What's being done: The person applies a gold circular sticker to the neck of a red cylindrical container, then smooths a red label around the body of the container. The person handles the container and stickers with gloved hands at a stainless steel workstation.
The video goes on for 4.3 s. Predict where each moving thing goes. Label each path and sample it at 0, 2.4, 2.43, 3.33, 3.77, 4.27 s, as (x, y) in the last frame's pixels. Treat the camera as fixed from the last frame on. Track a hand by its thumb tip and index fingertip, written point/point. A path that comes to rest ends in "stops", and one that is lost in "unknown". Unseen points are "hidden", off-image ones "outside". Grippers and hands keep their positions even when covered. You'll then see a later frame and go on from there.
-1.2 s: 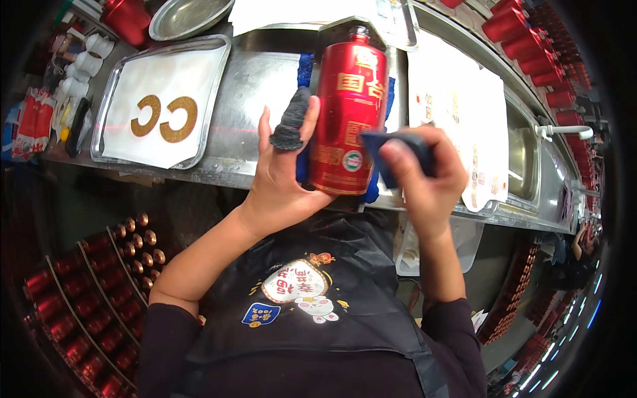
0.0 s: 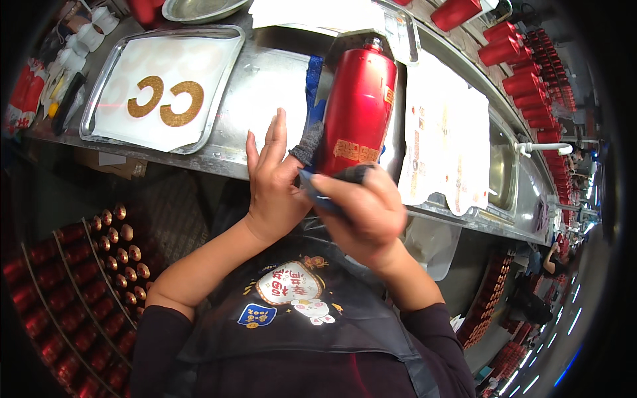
red bottle with gold lettering: (358, 107) (355, 114) (355, 115) (368, 121) (380, 125) (130, 243)
blue scraper: (324, 194) (350, 208) (353, 206) (435, 148) (400, 177) (306, 154)
left hand: (324, 176)/(314, 138) (348, 197)/(345, 118) (345, 197)/(344, 119) (362, 44)/(348, 58) (394, 37)/(374, 41) (121, 237)/(116, 242)
right hand: (334, 192)/(328, 169) (363, 198)/(380, 189) (363, 196)/(378, 185) (438, 142)/(437, 126) (362, 182)/(408, 130) (297, 170)/(264, 102)

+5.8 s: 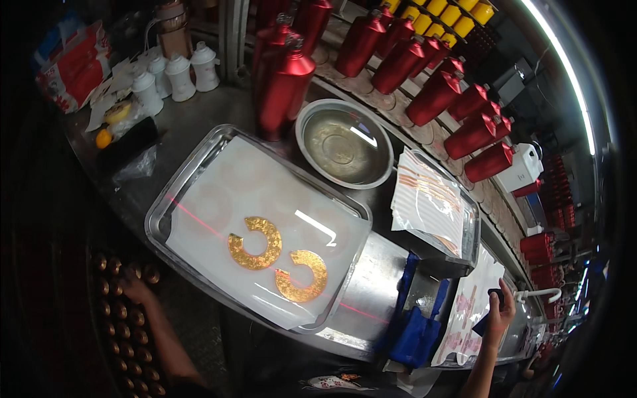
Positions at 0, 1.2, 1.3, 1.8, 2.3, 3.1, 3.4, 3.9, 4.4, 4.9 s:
blue scraper: (485, 320) (437, 347) (428, 365) (420, 347) (470, 262) (479, 173) (482, 170) (504, 194) (464, 166) (467, 142)
plain red bottle: (283, 92) (368, 231) (383, 253) (415, 310) (421, 312) stops
plain red bottle: hidden hidden hidden (488, 142) (488, 142) (411, 83) (378, 73) (207, 85) (206, 79) (206, 79)
plain red bottle: hidden hidden hidden (497, 164) (497, 164) (468, 144) (474, 153) (485, 158) (389, 97) (158, 104)
plain red bottle: hidden hidden hidden hidden hidden hidden hidden hidden (480, 113) (454, 126)
left hand: (126, 264)/(126, 259) (337, 151)/(351, 156) (375, 191)/(379, 192) (443, 305)/(420, 251) (412, 337)/(441, 272) (435, 81)/(417, 53) (394, 58)/(360, 23) (219, 57)/(180, 51) (384, 145)/(347, 42) (182, 96)/(138, 104)
right hand: (494, 298)/(502, 282) (444, 324)/(450, 304) (430, 339)/(441, 319) (403, 340)/(430, 321) (477, 230)/(489, 210) (477, 132)/(488, 133) (482, 144)/(495, 144) (502, 154)/(506, 141) (443, 123)/(450, 75) (462, 112)/(474, 112)

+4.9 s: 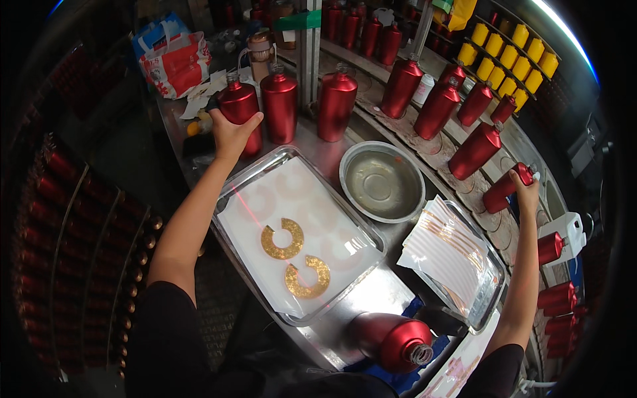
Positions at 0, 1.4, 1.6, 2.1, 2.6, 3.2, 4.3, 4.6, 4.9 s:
blue scraper: (515, 207) (497, 330) (482, 364) (456, 369) (433, 388) outside outside (420, 376) (403, 378)
plain red bottle: (506, 189) (206, 135) (208, 135) (207, 147) stops
gold C-shaped sticker: (282, 239) (282, 239) (282, 239) (286, 219) (273, 182) (291, 272) (400, 362) (413, 344) (412, 338)
left hand: (261, 114)/(226, 111) (231, 139)/(193, 132) (227, 138)/(190, 133) (270, 211)/(253, 184) (262, 173)/(251, 159) (289, 249)/(293, 220) (385, 357)/(392, 324) (387, 335)/(389, 300) (393, 355)/(403, 310)
right hand: (512, 173)/(527, 176) (517, 279)/(523, 255) (510, 319)/(507, 303) (474, 366)/(472, 344) (452, 377)/(444, 368) (304, 374)/(303, 357) (420, 365)/(450, 342) (433, 345)/(440, 325) (410, 353)/(434, 324)

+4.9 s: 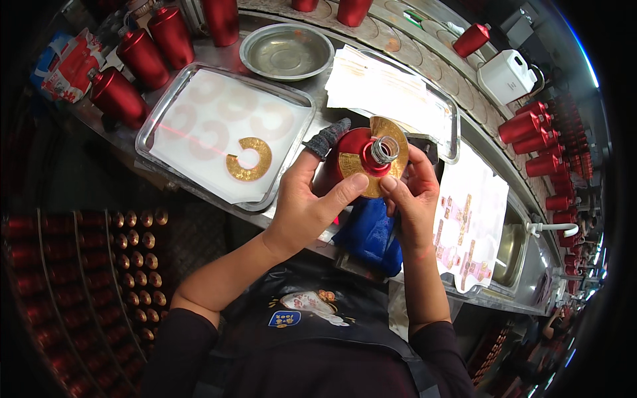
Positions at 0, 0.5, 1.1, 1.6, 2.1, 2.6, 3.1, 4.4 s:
gold C-shaped sticker: (376, 161) (370, 162) (363, 158) (361, 161) (371, 158) (376, 156) (367, 140) (350, 161)
left hand: (361, 177)/(347, 132) (358, 175)/(347, 133) (358, 170)/(348, 133) (364, 174)/(352, 134) (370, 199)/(347, 143) (356, 186)/(344, 152) (374, 204)/(366, 179) (356, 210)/(355, 131)
right hand: (384, 179)/(393, 145) (389, 175)/(393, 143) (386, 169)/(387, 142) (383, 173)/(386, 143) (381, 175)/(390, 142) (380, 166)/(390, 140) (390, 151)/(386, 135) (378, 163)/(381, 144)

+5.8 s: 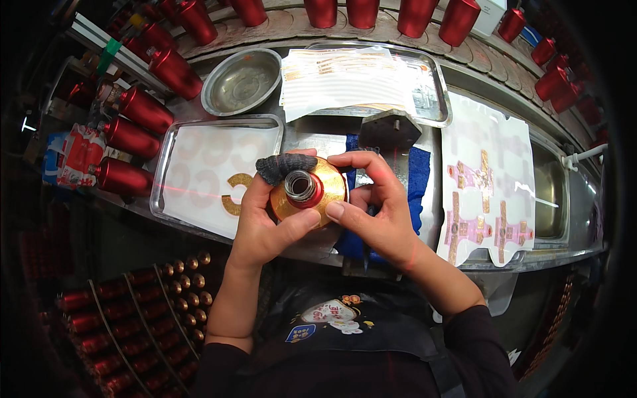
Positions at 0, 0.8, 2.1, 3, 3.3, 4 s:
blue scraper: (366, 237) (374, 235) (373, 165) (339, 206) (324, 254) (342, 209)
plain red bottle: (309, 195) (307, 194) (312, 196) (326, 190) (326, 184) (327, 191)
gold C-shaped sticker: (311, 195) (309, 194) (312, 194) (328, 183) (328, 180) (332, 186)
left hand: (314, 213)/(306, 156) (320, 211)/(306, 156) (332, 227)/(312, 156) (355, 203)/(313, 157) (362, 202)/(305, 154) (352, 223)/(319, 158)
right hand: (328, 210)/(334, 166) (333, 202)/(332, 165) (373, 163)/(377, 139) (355, 234)/(332, 231) (350, 236)/(327, 237) (346, 222)/(343, 216)

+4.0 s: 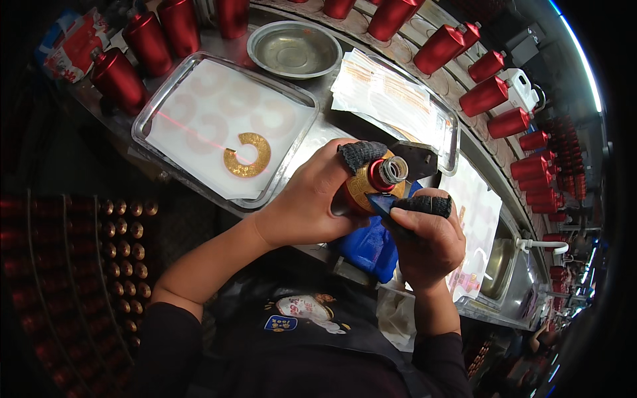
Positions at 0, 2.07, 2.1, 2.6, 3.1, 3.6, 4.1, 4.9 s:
blue scraper: (386, 207) (396, 165) (396, 161) (421, 181) (397, 164) (385, 144) (402, 136) (388, 200)
plain red bottle: (370, 187) (344, 180) (345, 180) (350, 178) (345, 183) (339, 187) (345, 187) (367, 171)
gold C-shaped sticker: (376, 184) (345, 181) (346, 181) (350, 178) (346, 182) (344, 188) (348, 187) (374, 167)
left hand: (370, 223)/(378, 155) (346, 216)/(350, 151) (345, 218)/(351, 151) (339, 233)/(339, 135) (342, 223)/(350, 144) (337, 236)/(339, 148) (339, 234)/(348, 149) (369, 210)/(361, 129)
right hand: (379, 220)/(393, 213) (386, 161)/(394, 151) (385, 159)/(394, 148) (405, 171)/(413, 158) (386, 162)/(393, 150) (371, 140)/(378, 127) (387, 138)/(391, 129) (386, 217)/(390, 205)

